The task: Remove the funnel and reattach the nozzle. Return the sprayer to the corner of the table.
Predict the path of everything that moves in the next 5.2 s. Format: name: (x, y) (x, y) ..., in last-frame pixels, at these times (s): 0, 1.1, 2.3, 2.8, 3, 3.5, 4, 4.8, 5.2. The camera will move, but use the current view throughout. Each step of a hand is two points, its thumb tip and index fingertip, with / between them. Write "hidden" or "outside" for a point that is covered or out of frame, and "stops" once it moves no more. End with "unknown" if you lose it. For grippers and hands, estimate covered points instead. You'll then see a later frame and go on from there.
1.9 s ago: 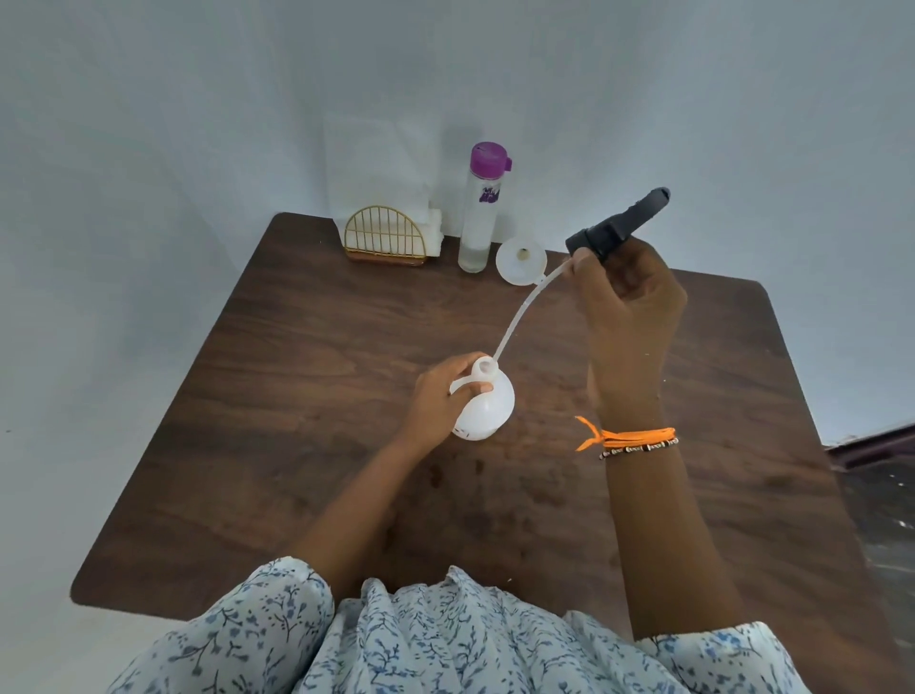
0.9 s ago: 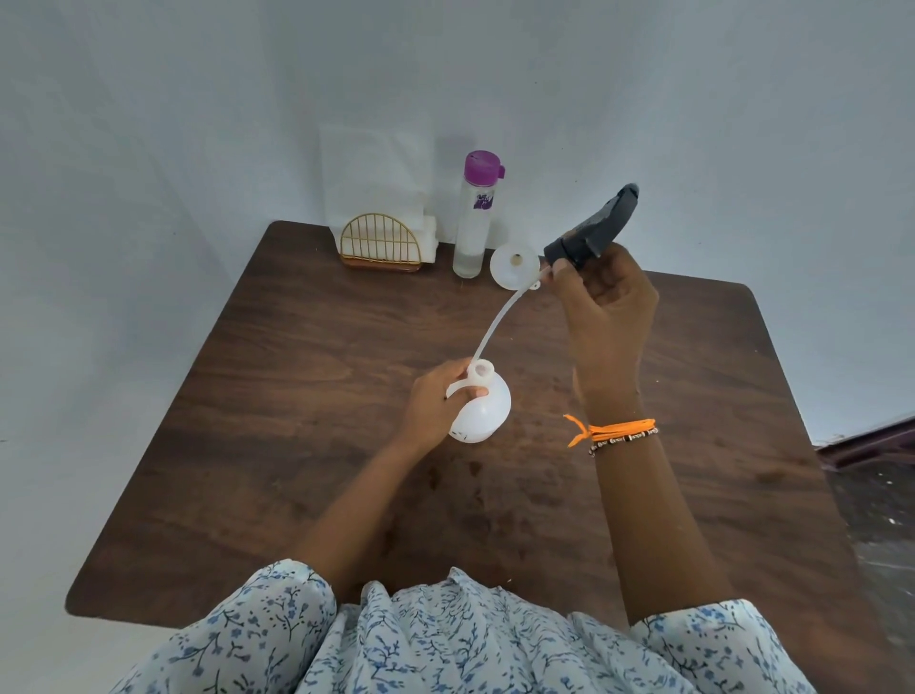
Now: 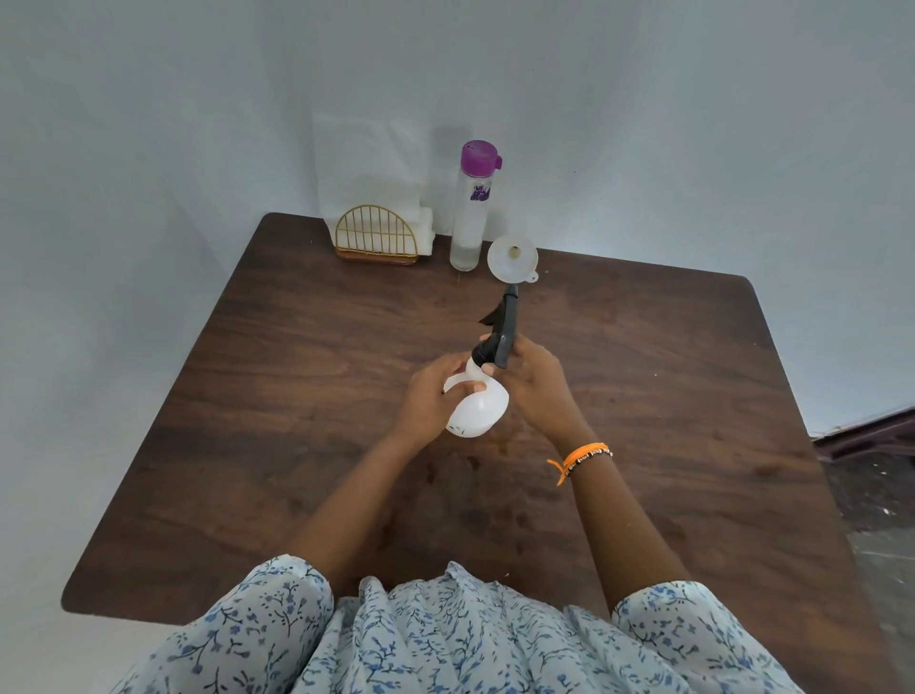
black trigger spray nozzle: (500, 329) (489, 340) (490, 343) (495, 339) (496, 339) (497, 340) (497, 342) (497, 347) (384, 375)
white floral spray bottle: (478, 403) (472, 411) (473, 410) (476, 407) (479, 407) (481, 407) (482, 407) (469, 423) (422, 492)
left hand: (482, 380)/(480, 359) (468, 385)/(476, 350) (469, 382)/(469, 363) (478, 392)/(481, 366) (485, 394)/(490, 361) (485, 386)/(479, 360) (485, 392)/(486, 368) (423, 422)/(429, 405) (344, 441)/(354, 433)
right hand: (482, 365)/(480, 349) (463, 373)/(489, 368) (470, 371)/(476, 350) (474, 370)/(478, 350) (484, 373)/(479, 357) (486, 369)/(489, 364) (485, 378)/(488, 360) (459, 353)/(479, 348) (359, 412)/(364, 417)

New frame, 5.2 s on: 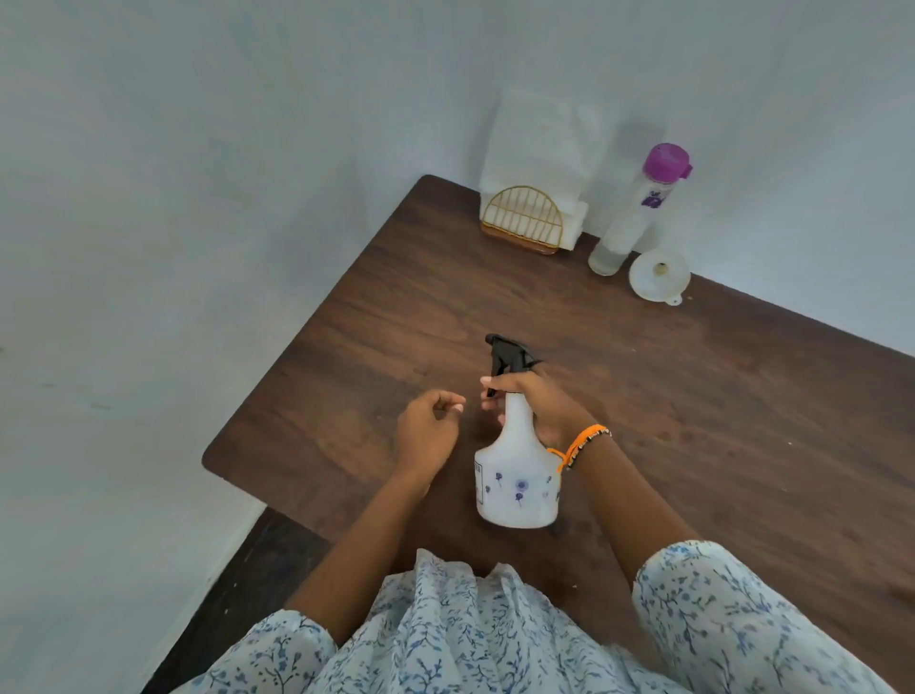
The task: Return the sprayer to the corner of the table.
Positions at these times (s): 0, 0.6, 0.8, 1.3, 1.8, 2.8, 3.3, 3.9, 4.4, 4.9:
black trigger spray nozzle: (510, 355) (471, 321) (494, 320) (547, 343) (766, 449) (855, 308) (819, 244) (800, 233) stops
white floral spray bottle: (518, 477) (495, 437) (503, 438) (521, 460) (668, 541) (726, 401) (732, 320) (727, 298) stops
left hand: (454, 405)/(465, 400) (418, 377)/(428, 373) (430, 379)/(439, 375) (469, 388)/(479, 386) (637, 444)/(646, 451) (684, 402)/(700, 407) (692, 374)/(704, 379) (683, 363)/(701, 363) (662, 357)/(675, 358) (563, 322)/(577, 315)
right hand: (478, 382)/(480, 388) (447, 346)/(447, 350) (467, 342)/(467, 347) (515, 355)/(512, 359) (725, 436)/(718, 450) (811, 304)/(803, 318) (769, 257)/(798, 260) (762, 246)/(783, 242) (749, 297)/(773, 300) (598, 309)/(597, 300)

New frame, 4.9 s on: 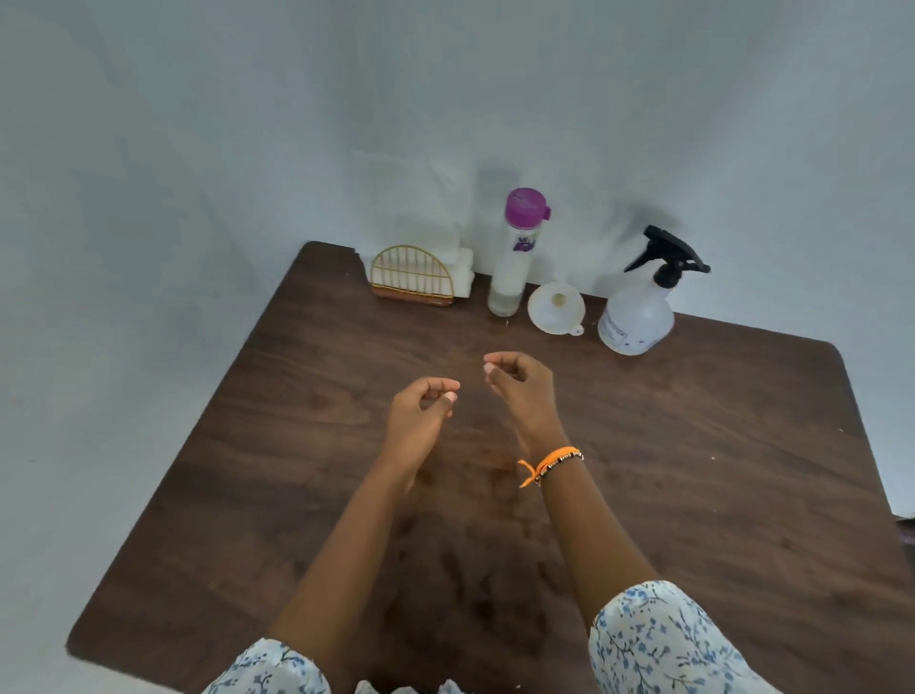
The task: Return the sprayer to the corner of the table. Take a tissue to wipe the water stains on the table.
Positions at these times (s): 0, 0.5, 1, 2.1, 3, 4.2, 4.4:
white paper tissue: (407, 205) (407, 205) (408, 197) (378, 472) (327, 415) (385, 389) (331, 387)
left hand: (451, 395)/(462, 386) (388, 327)/(395, 314) (394, 314)/(400, 303) (361, 449)/(372, 438) (279, 474)/(289, 448) (262, 454)/(264, 432) (252, 458)/(252, 435)
right hand: (487, 370)/(483, 362) (438, 259)/(424, 238) (445, 219)/(445, 195) (374, 457)/(363, 406) (319, 427)/(313, 414) (373, 406)/(362, 400) (310, 393)/(313, 394)

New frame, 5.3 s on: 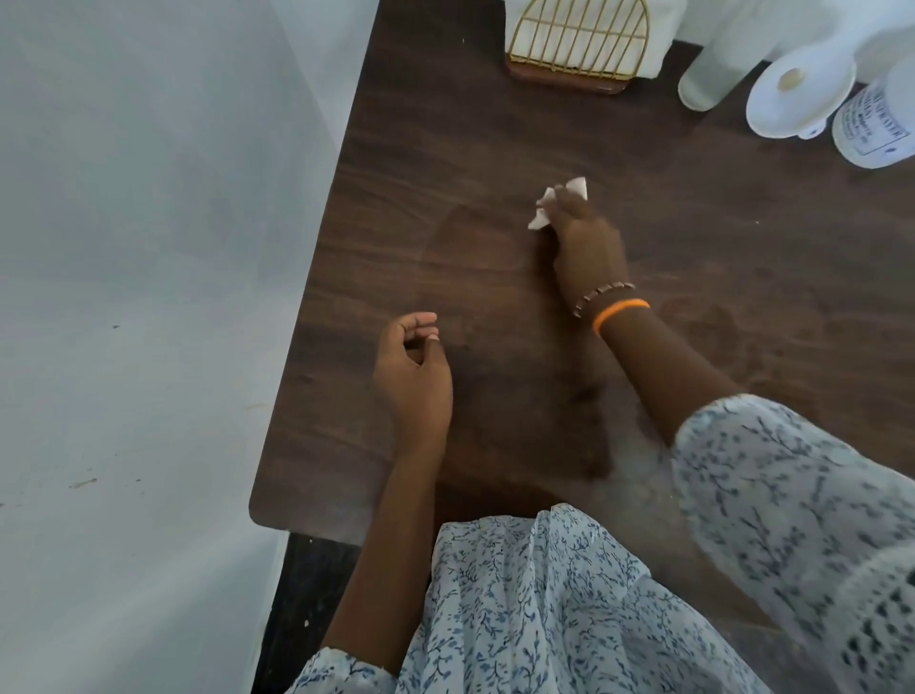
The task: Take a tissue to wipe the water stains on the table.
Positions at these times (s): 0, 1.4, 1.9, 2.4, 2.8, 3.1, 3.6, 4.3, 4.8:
white paper tissue: (558, 202) (904, 327) (893, 323) (882, 282) (793, 281) (823, 310) (870, 355) (794, 405) (738, 443)
left hand: (427, 338)/(433, 316) (760, 368)/(806, 359) (787, 354)/(833, 351) (767, 342)/(810, 337) (760, 342)/(803, 334) (752, 339)/(802, 332) (777, 349)/(825, 343) (720, 364)/(755, 351) (748, 425)/(792, 419)
right hand: (560, 223)/(545, 193) outside/(913, 316) (898, 352)/(888, 324) (892, 301)/(864, 286) (798, 304)/(781, 290) (819, 332)/(814, 311) (870, 373)/(860, 352) (693, 367)/(677, 361) (747, 461)/(729, 438)

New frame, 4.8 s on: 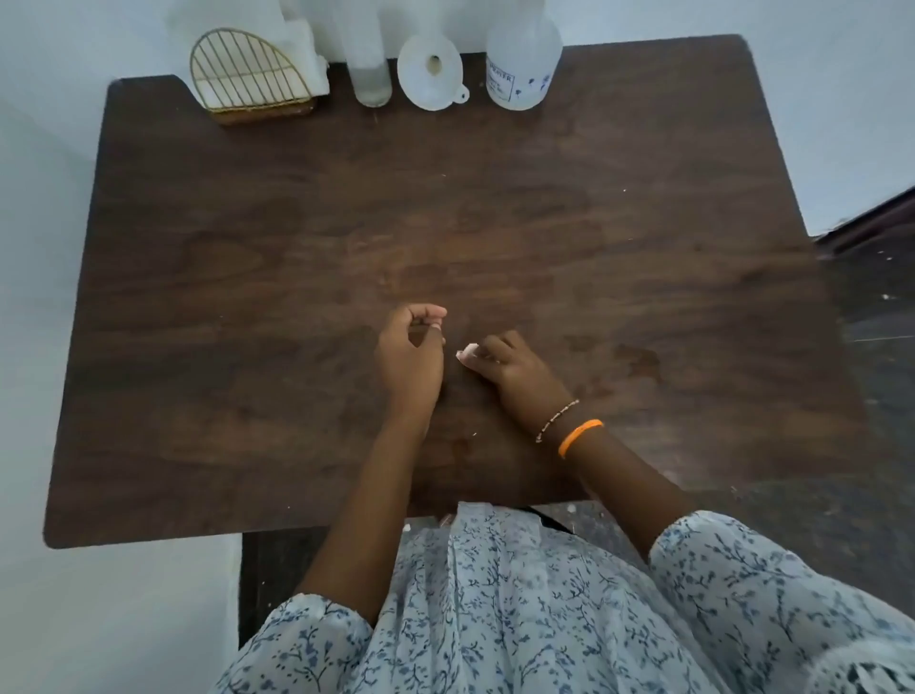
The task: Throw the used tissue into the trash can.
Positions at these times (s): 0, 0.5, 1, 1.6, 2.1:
white paper tissue: (469, 352) (578, 389) (856, 309) (895, 277) (785, 291)
left hand: (431, 328)/(444, 310) (527, 376)/(547, 372) (809, 318)/(839, 319) (846, 279)/(851, 279) (772, 287)/(773, 288)
right hand: (478, 365)/(464, 351) (577, 387)/(567, 377) (855, 313)/(859, 291) (888, 284)/(902, 276) (793, 295)/(791, 298)

